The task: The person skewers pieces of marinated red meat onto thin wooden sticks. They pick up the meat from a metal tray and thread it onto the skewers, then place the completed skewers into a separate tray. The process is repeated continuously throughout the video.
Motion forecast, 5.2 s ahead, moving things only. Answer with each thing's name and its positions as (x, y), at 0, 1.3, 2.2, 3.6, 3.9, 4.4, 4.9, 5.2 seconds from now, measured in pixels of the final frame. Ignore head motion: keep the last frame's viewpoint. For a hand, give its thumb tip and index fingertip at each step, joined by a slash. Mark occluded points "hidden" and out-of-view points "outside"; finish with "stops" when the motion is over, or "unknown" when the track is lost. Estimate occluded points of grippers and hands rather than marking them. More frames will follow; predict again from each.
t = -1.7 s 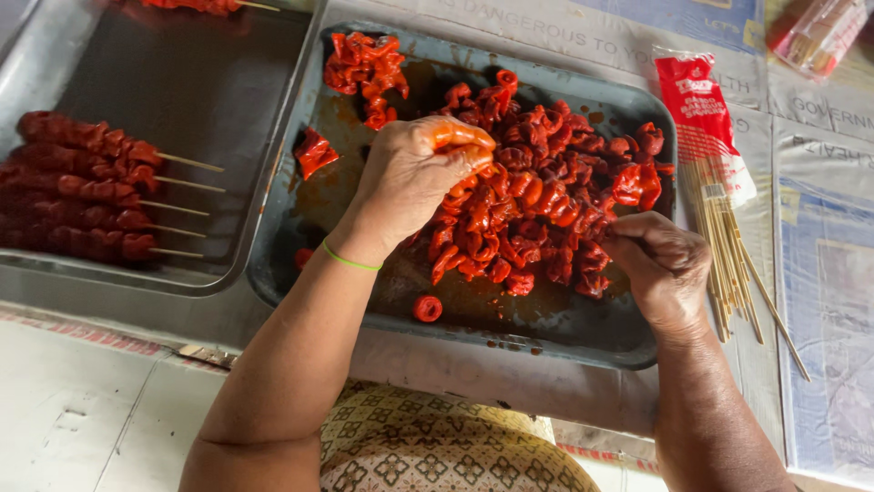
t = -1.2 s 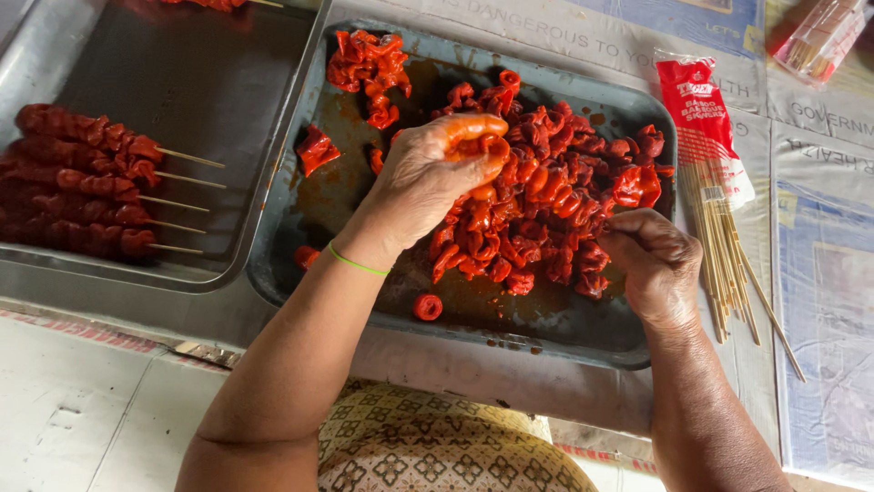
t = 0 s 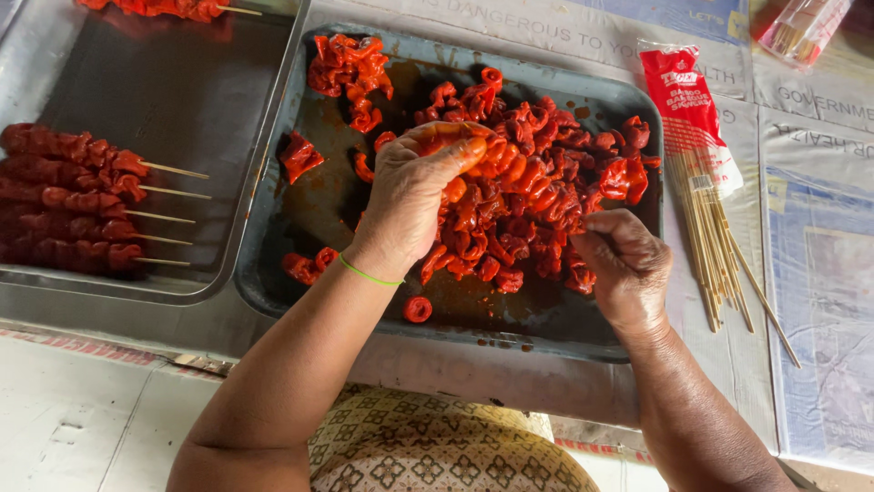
wooden skewer with red meat: (519, 175) (290, 161) (77, 153) hidden (114, 128) stops
thin wooden skewer: hidden hidden hidden hidden (735, 238) (734, 244) (808, 244) (673, 136)
left hand: (473, 142)/(480, 130) (119, 194)/(112, 173) outside (240, 145)/(219, 98) (385, 168)/(379, 126) (455, 150)/(440, 152) (455, 124)/(466, 123) (440, 123)/(452, 113)
right hand: (583, 239)/(586, 232) (433, 198)/(422, 188) (226, 153)/(203, 147) (712, 262)/(721, 259) (749, 254)/(743, 256) (763, 279)/(747, 267) (832, 282)/(832, 276) (718, 195)/(712, 194)

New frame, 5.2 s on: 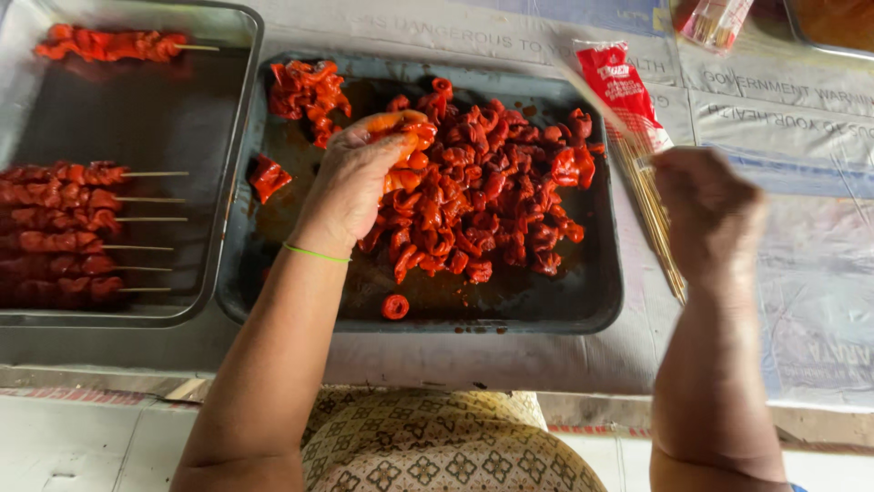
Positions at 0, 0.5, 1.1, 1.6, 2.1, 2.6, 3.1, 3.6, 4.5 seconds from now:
thin wooden skewer: (617, 126) (501, 179) (501, 182) (491, 193) (487, 195) (493, 184) (482, 200) stops
red marinated meat piece: (414, 139) (430, 152) (436, 152) (435, 170) (445, 176) (452, 161) (443, 185) (450, 183) (457, 187)
left hand: (404, 135)/(415, 125) (423, 146)/(424, 141) (437, 147)/(436, 138) (429, 156)/(437, 152) (439, 158)/(453, 167) (430, 170)/(429, 149) (425, 164)/(430, 164) (430, 166)/(437, 161) (445, 173)/(451, 175)
right hand: (663, 173)/(658, 174) (562, 209)/(560, 202) (563, 209)/(562, 202) (550, 219)/(546, 214) (548, 225)/(540, 216) (554, 219)/(547, 207) (547, 224)/(538, 216) (541, 225)/(533, 218) (523, 229)/(519, 222)

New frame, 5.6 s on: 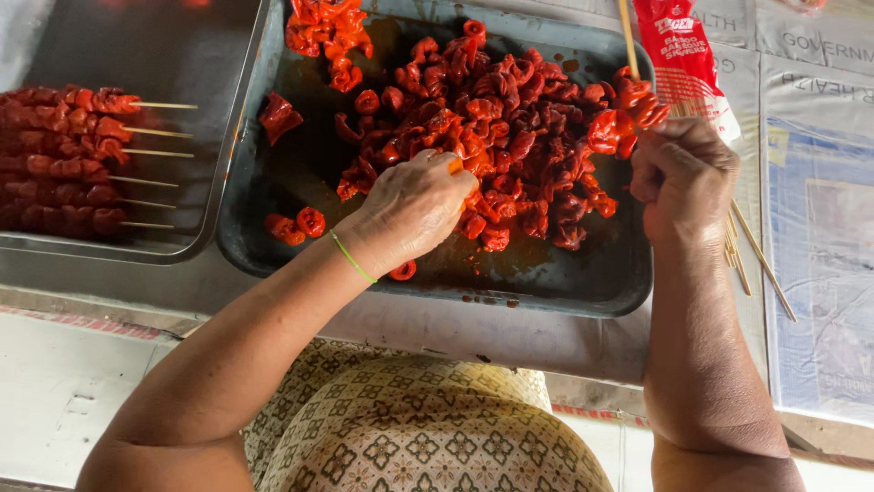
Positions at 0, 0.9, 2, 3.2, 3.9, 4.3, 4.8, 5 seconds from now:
thin wooden skewer: (636, 75) (511, 154) (507, 168) (498, 161) (486, 146) (612, 62) (596, 76) (558, 103)
red marinated meat piece: (642, 107) (548, 173) (544, 182) (526, 181) (521, 183) (627, 115) (617, 122) (590, 142)
red marinated meat piece: (457, 164) (431, 120) (433, 148) (437, 134) (499, 157) (616, 79) (601, 90) (565, 114)
left hand: (458, 201)/(460, 188) (409, 121)/(430, 102) (437, 133)/(445, 139) (422, 107)/(427, 110) (503, 151)/(504, 148) (410, 124)/(411, 108) (401, 88)/(396, 77) (401, 72)/(406, 63)
right hand: (649, 137)/(657, 134) (577, 190)/(572, 182) (569, 193)/(565, 188) (553, 198)/(548, 194) (539, 196)/(536, 196) (630, 147)/(640, 141) (626, 147)/(628, 145) (604, 162)/(603, 162)

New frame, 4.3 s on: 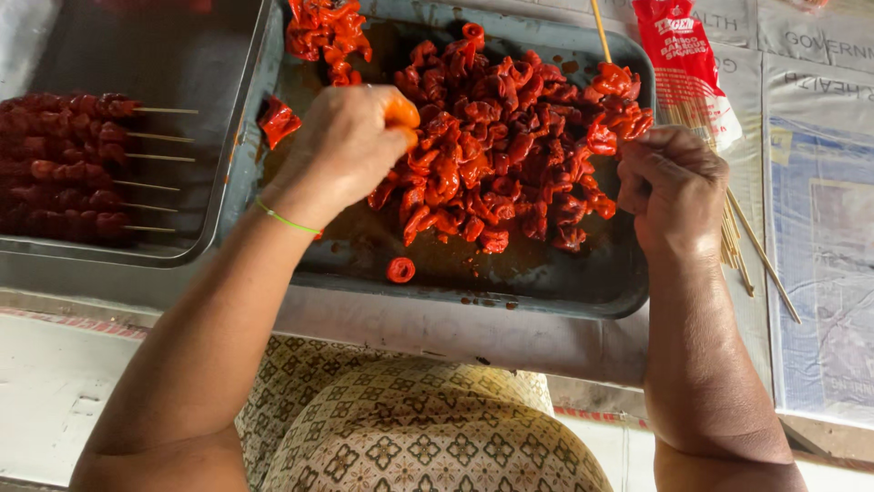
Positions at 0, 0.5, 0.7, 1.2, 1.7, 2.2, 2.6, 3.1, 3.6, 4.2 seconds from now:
thin wooden skewer: (610, 68) (595, 81) (557, 109) (501, 151) (509, 152) (506, 151) (503, 156) stops
red marinated meat piece: (627, 120) (617, 127) (590, 147) (539, 179) (549, 180) (547, 181) (538, 183) stops
red marinated meat piece: (615, 85) (600, 95) (564, 120) (511, 155) (519, 160) (517, 159) (511, 161) stops
red marinated meat piece: hidden (415, 97) (422, 85) (436, 107) (429, 105) (440, 111) (442, 117) (450, 125) (448, 137) (457, 133)
left hand: (410, 133)/(411, 116) (401, 96)/(396, 85) (400, 81)/(405, 72) (430, 103)/(426, 75) (429, 99)/(419, 86) (435, 103)/(433, 85) (425, 101)/(434, 83) (446, 121)/(449, 96) (427, 121)/(428, 101) (425, 116)/(434, 97)
right hand: (630, 152)/(640, 146) (626, 153)/(628, 150) (605, 168)/(603, 168) (557, 192)/(556, 189) (570, 196)/(570, 192) (566, 194)/(566, 191) (557, 201)/(555, 201) stops

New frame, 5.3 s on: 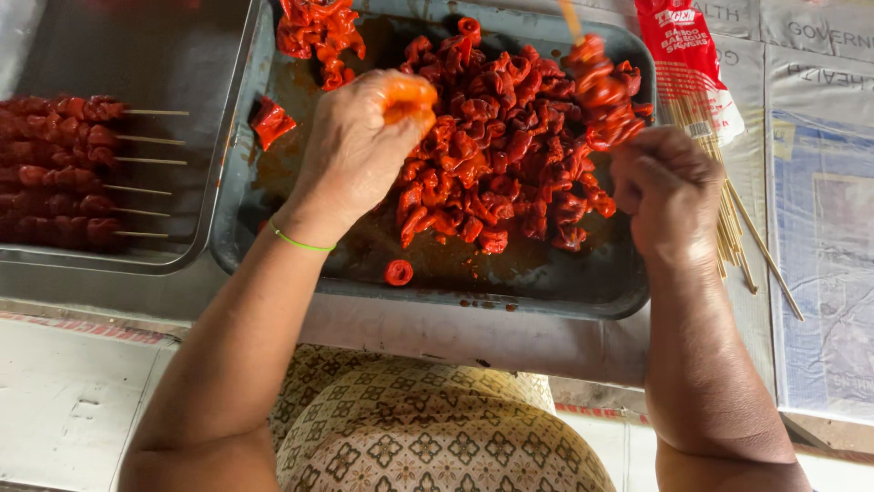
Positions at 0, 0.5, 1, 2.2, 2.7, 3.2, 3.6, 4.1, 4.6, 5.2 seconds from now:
thin wooden skewer: (595, 75) (588, 76) (582, 79) (580, 78) (586, 75) (593, 71) (566, 88) stops
red marinated meat piece: (602, 94) (599, 97) (593, 99) (596, 98) (599, 96) (606, 96) (581, 107) stops
red marinated meat piece: (589, 60) (583, 66) (577, 70) (577, 69) (582, 66) (587, 65) (559, 80) (560, 80) (565, 75) (564, 75)
red marinated meat piece: hidden (452, 159) (407, 133) (319, 102) (345, 42) stops
red marinated meat piece: hidden hidden hidden (355, 194) (363, 189) (315, 24) (326, 19) stops
red marinated meat piece: hidden hidden hidden hidden hidden (412, 214) (411, 207) (419, 198) (411, 205) (379, 199)
left hand: (429, 118)/(432, 101) (438, 186)/(437, 184) (406, 107)/(415, 93) (314, 96)/(324, 78) (352, 197)/(347, 182) (325, 64)/(321, 35) (401, 220)/(385, 211) (414, 216)/(408, 197) (411, 203)/(408, 200) (372, 228)/(368, 220)

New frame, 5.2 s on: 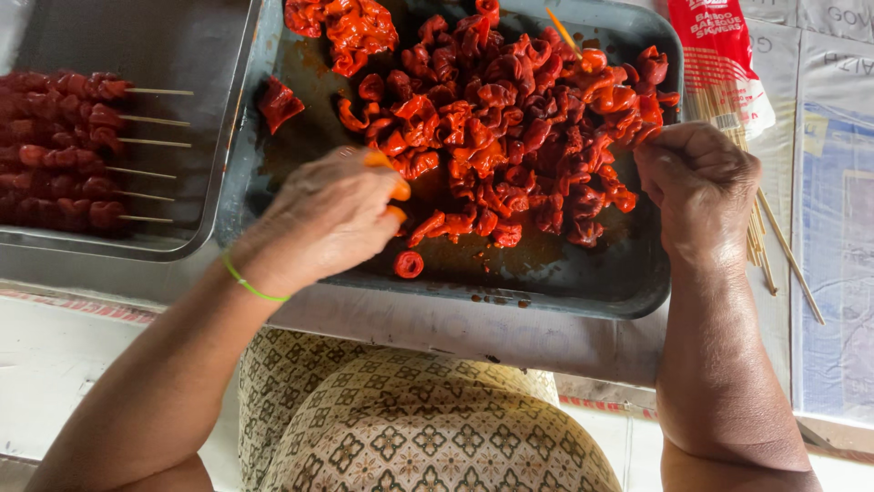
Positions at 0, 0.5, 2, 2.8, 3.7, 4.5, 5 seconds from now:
thin wooden skewer: (598, 74) (576, 106) (509, 132) (508, 133) (534, 109) (637, 69) (621, 69)
red marinated meat piece: (631, 120) (612, 145) (550, 165) (549, 166) (576, 152) (660, 123) (647, 124)
red marinated meat piece: (613, 98) (593, 122) (530, 148) (529, 149) (556, 129) (652, 86) (636, 91)
red marinated meat piece: (593, 66) (567, 96) (503, 129) (505, 132) (537, 109) (636, 67) (620, 71)
red marinated meat piece: (395, 189) (418, 128) (449, 90) (467, 103) (495, 69) (615, 32) (599, 36)
red marinated meat piece: hidden hidden hidden hidden hidden (518, 188) (472, 141)
left hand: (387, 217)/(382, 209) (428, 126)/(431, 92) (438, 68)/(428, 56) (439, 68)/(442, 58) (454, 84)/(457, 45) (497, 201)/(500, 204) (472, 127)/(466, 126)
right hand: (644, 149)/(646, 150) (627, 169)/(626, 166) (572, 184)/(575, 183) (568, 187)/(572, 186) (584, 178)/(589, 175) (670, 146)/(669, 148) (660, 148)/(663, 149)

